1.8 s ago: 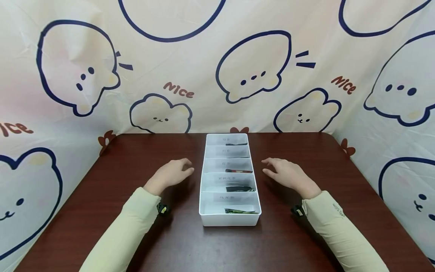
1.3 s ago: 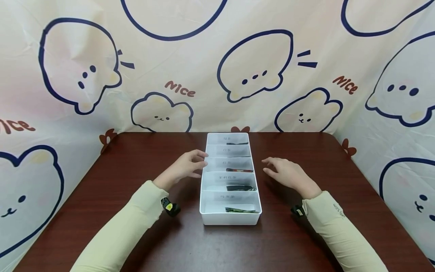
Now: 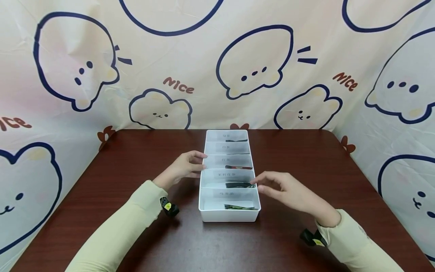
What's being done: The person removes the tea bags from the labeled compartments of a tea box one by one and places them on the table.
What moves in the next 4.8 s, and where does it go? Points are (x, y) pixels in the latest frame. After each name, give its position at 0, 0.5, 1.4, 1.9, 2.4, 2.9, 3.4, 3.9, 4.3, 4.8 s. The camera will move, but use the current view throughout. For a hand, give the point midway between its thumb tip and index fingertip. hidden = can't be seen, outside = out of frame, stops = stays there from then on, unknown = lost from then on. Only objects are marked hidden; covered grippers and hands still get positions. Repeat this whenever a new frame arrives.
light green tea bag: (239, 206) (239, 206) (239, 207) (243, 200) (257, 161) (270, 128) (265, 136) (260, 149) stops
right hand: (251, 186) (246, 209) (253, 212) (251, 196) (265, 149) (275, 118) (268, 127) (262, 139) (261, 142) (260, 143)

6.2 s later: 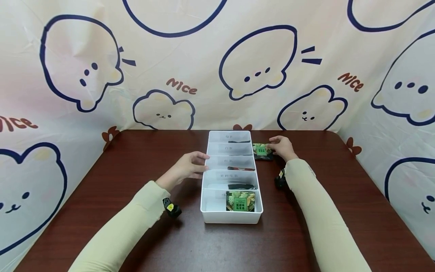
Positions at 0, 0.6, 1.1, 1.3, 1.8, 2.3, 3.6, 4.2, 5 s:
light green tea bag: (241, 201) (241, 201) (241, 201) (241, 201) (241, 201) (241, 201) (241, 201) (241, 204) (243, 184)
right hand: (264, 142) (255, 138) (251, 183) (250, 191) (249, 194) (250, 194) (250, 195) (248, 202) (253, 178)

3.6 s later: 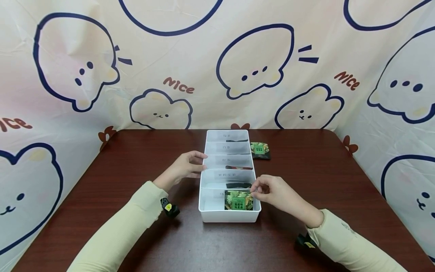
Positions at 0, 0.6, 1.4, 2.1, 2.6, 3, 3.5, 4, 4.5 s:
light green tea bag: (239, 200) (239, 203) (241, 183) (268, 132) (278, 123) (282, 134) (282, 147) (281, 150) (280, 150)
right hand: (248, 194) (246, 201) (251, 177) (274, 121) (282, 114) (285, 125) (284, 140) (283, 142) (280, 144)

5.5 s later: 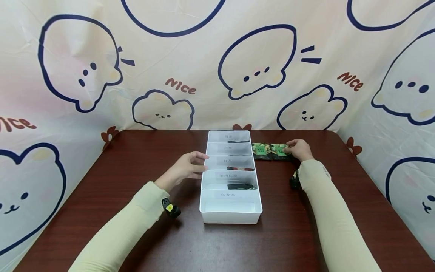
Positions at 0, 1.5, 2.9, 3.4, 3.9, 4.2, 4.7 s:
right hand: (280, 148) (264, 135) (247, 190) stops

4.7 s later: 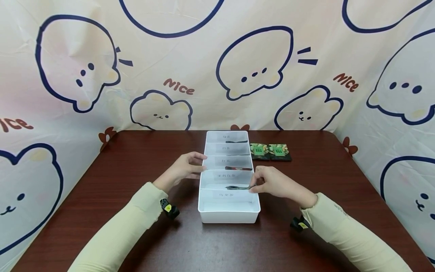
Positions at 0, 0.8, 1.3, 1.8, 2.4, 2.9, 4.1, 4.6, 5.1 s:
dark teal tea bag: (239, 187) (241, 185) (251, 164) (268, 138) (291, 123) (304, 131) (305, 147) (303, 150) (301, 151)
right hand: (246, 191) (249, 185) (255, 156) (269, 130) (293, 114) (304, 125) (306, 141) (304, 143) (303, 146)

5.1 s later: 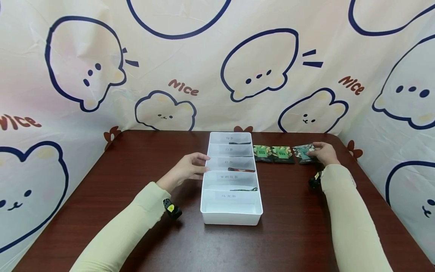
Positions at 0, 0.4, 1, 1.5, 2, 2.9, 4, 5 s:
right hand: (306, 148) (304, 150) (304, 151) (303, 152) (304, 148) (278, 133) (247, 188) (248, 194)

